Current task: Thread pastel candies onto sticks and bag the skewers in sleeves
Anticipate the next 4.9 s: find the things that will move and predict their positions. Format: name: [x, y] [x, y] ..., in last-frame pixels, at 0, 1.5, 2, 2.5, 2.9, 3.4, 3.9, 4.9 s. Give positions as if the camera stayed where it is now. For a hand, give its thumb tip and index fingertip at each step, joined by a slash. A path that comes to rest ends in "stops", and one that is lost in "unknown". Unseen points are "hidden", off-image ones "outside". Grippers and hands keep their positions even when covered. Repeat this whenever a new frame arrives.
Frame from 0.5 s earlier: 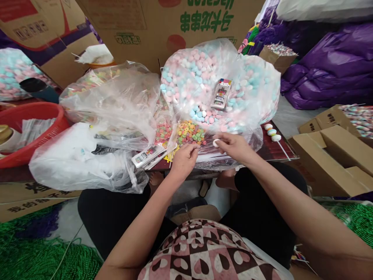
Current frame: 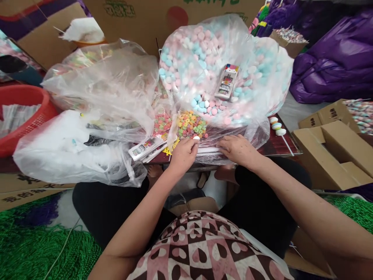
white skewer stick: hidden [217, 141] [222, 132] [225, 126] [227, 122] hidden hidden [213, 134]
white round candy: [196, 138] [202, 142] [202, 142] [202, 142] [202, 142] [203, 143] [205, 142] [206, 134]
blue round candy: hidden hidden hidden hidden hidden [198, 114] [193, 136] [207, 134]
left hand: [196, 145]/[200, 145] [195, 144]/[199, 152] [195, 147]/[199, 147] [197, 134]/[201, 132] [200, 110]/[199, 113] [198, 112]/[198, 112] [192, 134]/[191, 135] [206, 134]/[202, 134]
right hand: [221, 148]/[219, 148] [223, 150]/[210, 147] unknown

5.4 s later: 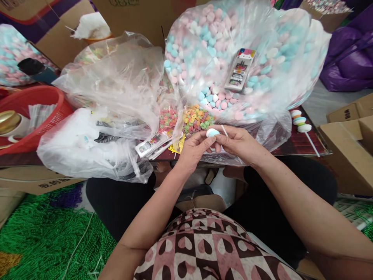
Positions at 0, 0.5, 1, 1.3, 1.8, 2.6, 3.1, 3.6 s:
white skewer stick: [225, 131] [225, 130] [214, 141] [215, 145] [215, 144] [209, 147] stops
white round candy: [212, 132] [201, 130] [205, 133] [208, 137] [207, 137] [198, 137] [192, 138] [196, 137]
blue round candy: [214, 133] [204, 133] [208, 135] [211, 139] [210, 138] [200, 138] [195, 139] [198, 138]
left hand: [216, 137]/[217, 137] [204, 132]/[203, 132] [205, 133]/[208, 135] [208, 140]/[208, 140] [208, 139]/[207, 138] [196, 140]/[198, 141] [196, 139]/[198, 129] [200, 138]/[202, 130]
right hand: [212, 135]/[204, 132] [218, 135]/[208, 135] [208, 142]/[217, 156] [208, 144]/[221, 159] [210, 144]/[221, 159] [212, 153]/[223, 164] [204, 150]/[219, 164] [206, 148]/[221, 163]

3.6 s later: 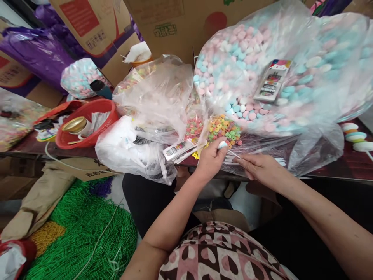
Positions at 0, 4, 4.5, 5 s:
white skewer stick: [234, 154] [226, 135] [224, 139] [272, 133]
white round candy: [222, 145] [233, 140] [232, 144] [269, 125]
blue round candy: [224, 146] [237, 142] [235, 145] [269, 129]
right hand: [233, 156]/[249, 174] [244, 148]/[238, 151] [242, 151]/[235, 153] [268, 139]/[257, 139]

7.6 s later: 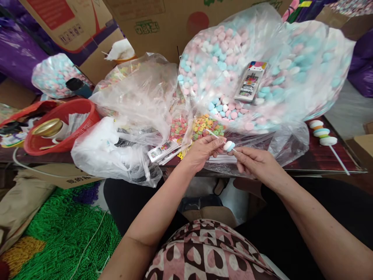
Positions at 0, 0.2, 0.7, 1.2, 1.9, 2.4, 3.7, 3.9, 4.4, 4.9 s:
white skewer stick: [219, 139] [233, 130] [221, 143] [221, 142] [251, 121] [262, 118] [233, 128] [234, 129] [229, 132] [249, 116]
white round candy: [228, 145] [239, 137] [229, 149] [228, 148] [254, 129] [265, 126] [239, 135] [240, 136] [234, 141] [253, 125]
blue round candy: [231, 148] [241, 139] [232, 151] [231, 150] [254, 132] [265, 129] [240, 139] [241, 140] [235, 143] [254, 128]
orange candy ring: [224, 143] [237, 134] [226, 147] [226, 146] [253, 125] [263, 120] [237, 132] [238, 133] [232, 137] [251, 120]
red candy ring: hidden hidden [208, 135] [211, 135] [252, 122] [262, 118] [235, 131] [236, 131] [230, 134] [250, 118]
pink and blue round candy: hidden hidden hidden hidden hidden hidden [218, 111] [221, 113] [218, 117] [228, 128]
left hand: [222, 137]/[223, 140] [214, 143]/[217, 143] [211, 132]/[207, 133] [210, 133]/[209, 132] [233, 111]/[230, 114] [231, 117]/[229, 116] [225, 107]/[225, 109] [224, 109]/[224, 109] [222, 116]/[219, 114] [233, 124]/[227, 124]
right hand: [234, 151]/[232, 159] [240, 144]/[235, 149] [234, 154]/[234, 163] [234, 154]/[233, 163] [254, 135]/[247, 141] [263, 133]/[253, 136] [241, 141]/[236, 150] [242, 142]/[236, 150] [235, 147]/[227, 151] [247, 135]/[242, 137]

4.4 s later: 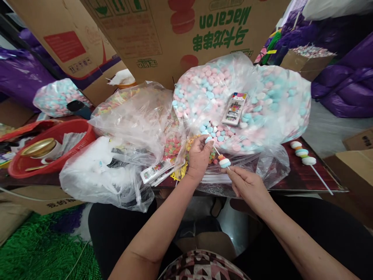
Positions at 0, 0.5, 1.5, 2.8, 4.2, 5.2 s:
white skewer stick: [219, 154] [235, 141] [237, 143] [215, 164] [233, 151] [216, 165]
white round candy: [224, 163] [239, 148] [240, 152] [222, 170] [236, 157] [221, 170]
blue round candy: [226, 165] [240, 152] [241, 155] [224, 173] [237, 160] [223, 172]
orange candy ring: [222, 159] [237, 144] [238, 148] [219, 167] [234, 153] [218, 167]
red candy ring: [220, 156] [236, 142] [238, 146] [216, 166] [233, 151] [216, 166]
pink and blue round candy: [209, 140] [218, 151] [230, 163] [205, 154] [230, 145] [212, 161]
left hand: [212, 140]/[210, 137] [221, 148]/[217, 147] [228, 157]/[229, 161] [208, 153]/[207, 151] [217, 161]/[218, 161] [205, 153]/[200, 151]
right hand: [225, 169]/[219, 172] [234, 158]/[231, 159] [232, 161]/[235, 164] [224, 176]/[219, 182] [235, 162]/[232, 166] [223, 175]/[219, 180]

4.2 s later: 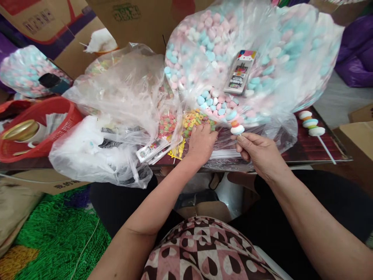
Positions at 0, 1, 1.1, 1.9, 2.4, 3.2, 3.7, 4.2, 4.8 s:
white skewer stick: [234, 123] [214, 140] [215, 139] [214, 138] [213, 138] [251, 108] [260, 103] [258, 106] [251, 111]
white round candy: [237, 129] [220, 145] [221, 144] [218, 143] [218, 143] [253, 114] [263, 110] [261, 114] [255, 117]
blue round candy: [238, 132] [222, 147] [223, 147] [220, 146] [220, 145] [254, 117] [263, 114] [262, 117] [255, 121]
orange candy ring: [235, 125] [217, 142] [217, 142] [216, 140] [215, 140] [252, 109] [262, 105] [259, 109] [253, 113]
red candy ring: [234, 123] [215, 140] [216, 140] [214, 138] [213, 138] [251, 108] [261, 103] [259, 107] [252, 111]
pink and blue round candy: [231, 116] [210, 136] [211, 135] [211, 133] [209, 133] [249, 101] [260, 96] [257, 100] [250, 104]
small candy ring: hidden [200, 127] [202, 127] [201, 122] [203, 123] [248, 94] [257, 89] [255, 94] [248, 99]
left hand: [216, 137]/[217, 137] [202, 126]/[197, 125] [204, 126]/[198, 125] [201, 121]/[200, 119] [203, 120]/[200, 116] [216, 109]/[216, 111] [212, 109]/[213, 111] [217, 114]/[224, 113] [220, 106]/[219, 113]
right hand: [236, 135]/[232, 139] [222, 149]/[217, 156] [222, 149]/[218, 156] [220, 149]/[221, 161] [220, 147]/[219, 158] [251, 118]/[243, 126] [260, 117]/[249, 124] [258, 120]/[249, 126] [253, 123]/[246, 130]

